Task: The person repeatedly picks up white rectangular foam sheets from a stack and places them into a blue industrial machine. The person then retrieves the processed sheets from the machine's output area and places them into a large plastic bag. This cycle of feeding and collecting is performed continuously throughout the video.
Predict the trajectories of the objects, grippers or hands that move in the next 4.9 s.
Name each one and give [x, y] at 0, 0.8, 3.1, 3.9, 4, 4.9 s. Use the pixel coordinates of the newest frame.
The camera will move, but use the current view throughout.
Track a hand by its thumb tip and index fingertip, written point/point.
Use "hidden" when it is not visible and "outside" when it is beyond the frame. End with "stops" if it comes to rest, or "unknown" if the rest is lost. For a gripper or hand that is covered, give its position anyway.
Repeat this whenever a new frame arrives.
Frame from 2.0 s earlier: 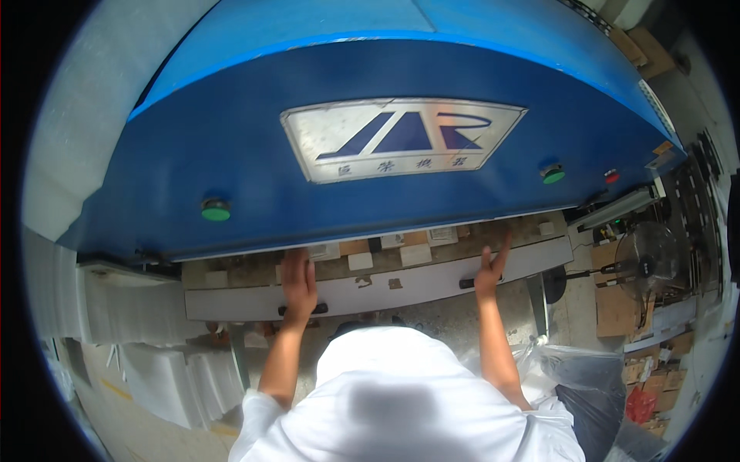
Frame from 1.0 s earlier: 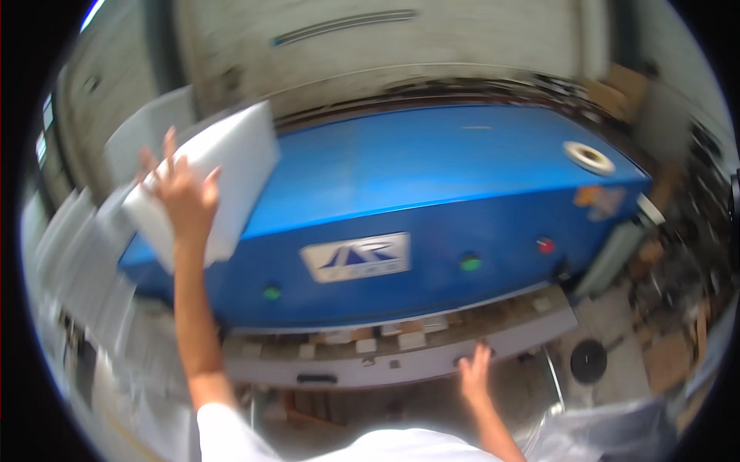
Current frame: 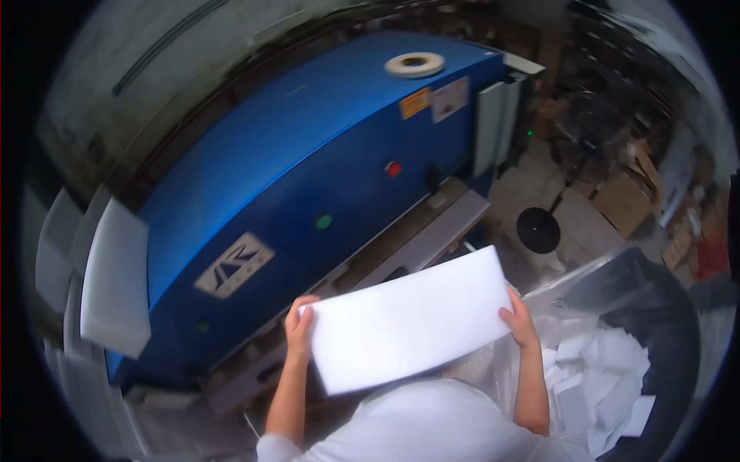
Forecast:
white foam sheet: [410, 320] [480, 256] [400, 224] [325, 302] [325, 299] hidden
left hand: [312, 310]/[315, 301] [286, 355]/[274, 351] [413, 254]/[406, 231] [275, 346]/[272, 338] [272, 339]/[269, 332] [269, 340]/[259, 331]
right hand: [498, 311]/[503, 283] [533, 292]/[537, 286] [533, 344]/[518, 334] [384, 282]/[384, 259] [376, 279]/[375, 255] [362, 256]/[377, 231]

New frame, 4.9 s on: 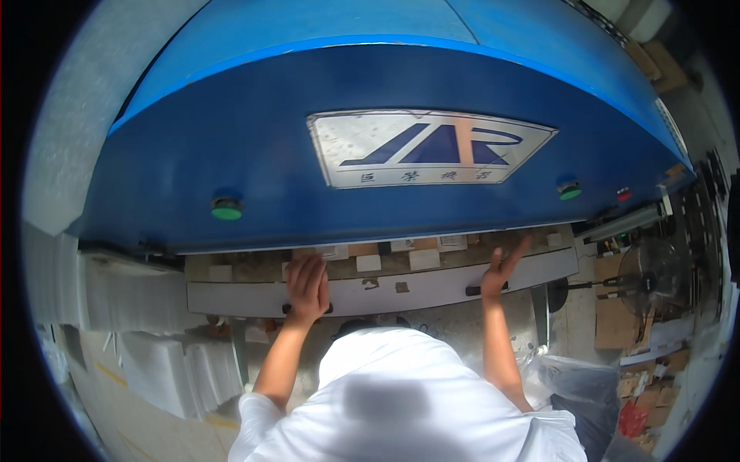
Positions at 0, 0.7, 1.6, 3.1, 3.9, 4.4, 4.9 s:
white foam sheet: [81, 104] [81, 104] [561, 223] [546, 306] [541, 257] stops
left hand: [319, 270]/[314, 252] [219, 215]/[117, 226] [511, 371]/[516, 328] [311, 285]/[300, 275] [315, 242]/[311, 231] [293, 232]/[291, 224] [483, 374]/[497, 359]
right hand: [499, 245]/[527, 233] [532, 236]/[565, 204] [560, 366]/[565, 352] [563, 363]/[562, 357] [447, 239]/[465, 218] [442, 222]/[447, 211] [549, 389]/[556, 375]

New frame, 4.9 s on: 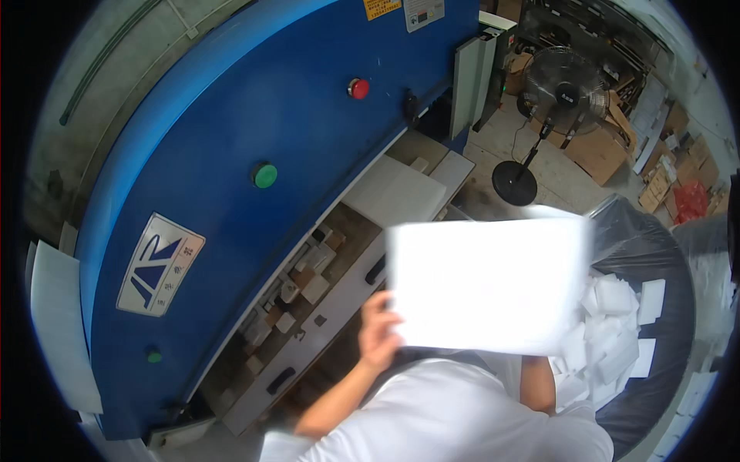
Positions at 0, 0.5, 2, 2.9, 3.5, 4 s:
white foam sheet: [486, 286] [665, 341] hidden hidden hidden hidden
white foam sheet: [64, 323] [64, 323] [64, 323] [64, 323] [56, 285] [396, 216]
left hand: [399, 348]/[402, 326] [416, 234]/[402, 204] [260, 329]/[254, 324] [160, 339]/[129, 356] [87, 341]/[65, 351] [213, 343]/[211, 300]
right hand: [537, 288]/[533, 269] [545, 302]/[528, 294] [340, 240]/[334, 231] [252, 198]/[257, 143] [394, 299]/[396, 267] [514, 264]/[506, 251]

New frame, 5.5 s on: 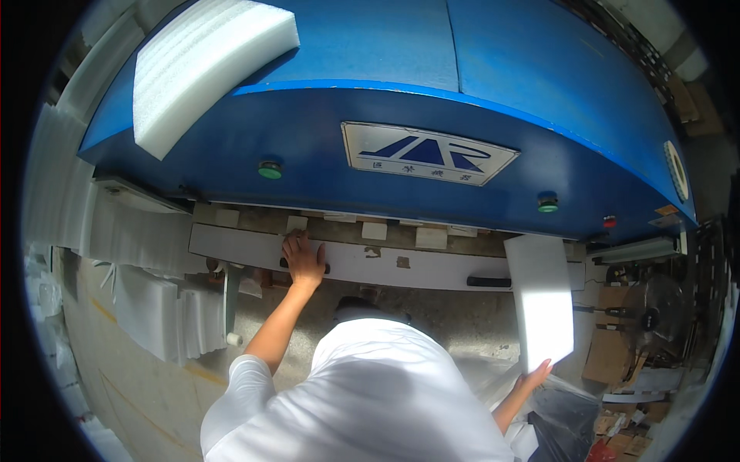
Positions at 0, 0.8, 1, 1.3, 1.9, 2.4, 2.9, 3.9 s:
white foam sheet: hidden hidden hidden [404, 241] outside stops
white foam sheet: [541, 300] [531, 269] [531, 269] [531, 269] [539, 271] [502, 331] [405, 223] hidden
left hand: [322, 246]/[305, 230] [331, 203]/[329, 195] [322, 194]/[321, 189] [320, 230]/[315, 223] [522, 317]/[543, 296] [430, 341]/[437, 308] [329, 203]/[328, 194] [318, 231]/[305, 211]
right hand: [549, 359]/[549, 356] [453, 219]/[470, 204] [459, 209]/[469, 199] [463, 281]/[471, 274] [522, 402]/[525, 387] [531, 353]/[538, 343] [467, 243]/[484, 227] [507, 241]/[542, 237]

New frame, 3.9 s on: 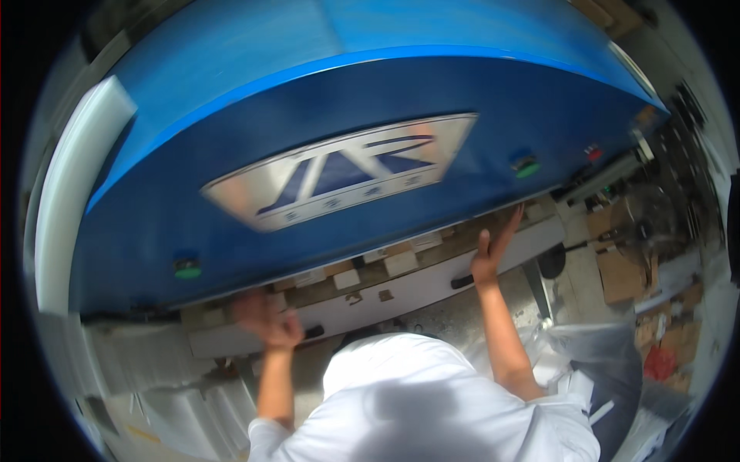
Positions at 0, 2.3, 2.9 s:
white foam sheet: [75, 191] [488, 249] [569, 288]
left hand: [282, 309]/[258, 296] [444, 318]/[434, 271] [325, 304]/[313, 296]
right hand: [484, 229]/[518, 207] [618, 349]/[601, 314] [574, 335]/[577, 330]

